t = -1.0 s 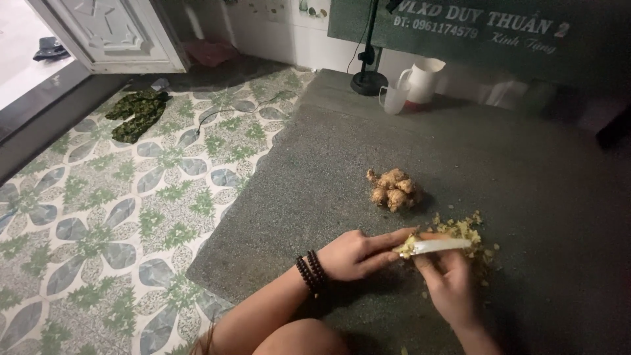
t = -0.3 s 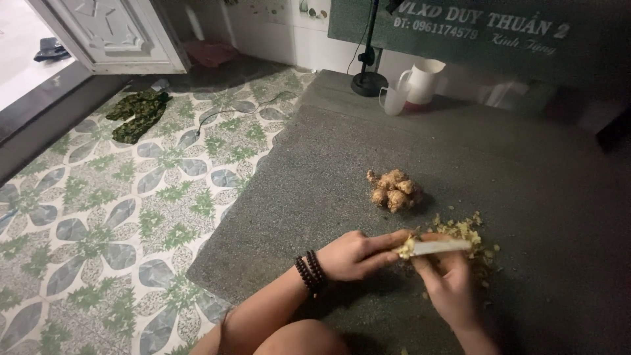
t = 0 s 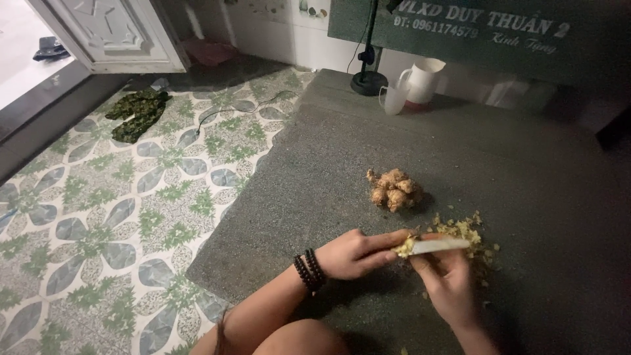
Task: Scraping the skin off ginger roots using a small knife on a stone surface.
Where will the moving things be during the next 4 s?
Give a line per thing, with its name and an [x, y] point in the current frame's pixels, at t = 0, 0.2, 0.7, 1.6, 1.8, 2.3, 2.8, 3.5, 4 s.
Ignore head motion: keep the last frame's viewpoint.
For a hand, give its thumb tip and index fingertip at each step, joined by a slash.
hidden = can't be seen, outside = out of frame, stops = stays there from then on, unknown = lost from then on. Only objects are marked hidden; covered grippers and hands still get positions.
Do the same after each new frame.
partly peeled ginger piece: [436, 240] [437, 250] [437, 250] [438, 251] [439, 243] [438, 252] stops

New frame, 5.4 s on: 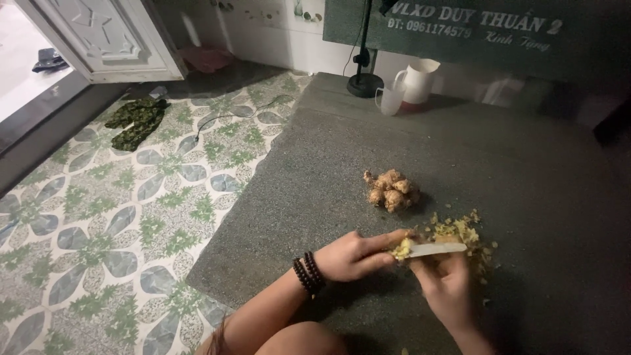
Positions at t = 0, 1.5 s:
partly peeled ginger piece: [441, 242] [430, 251]
right hand: [412, 262]/[427, 241] [413, 261]/[439, 237]

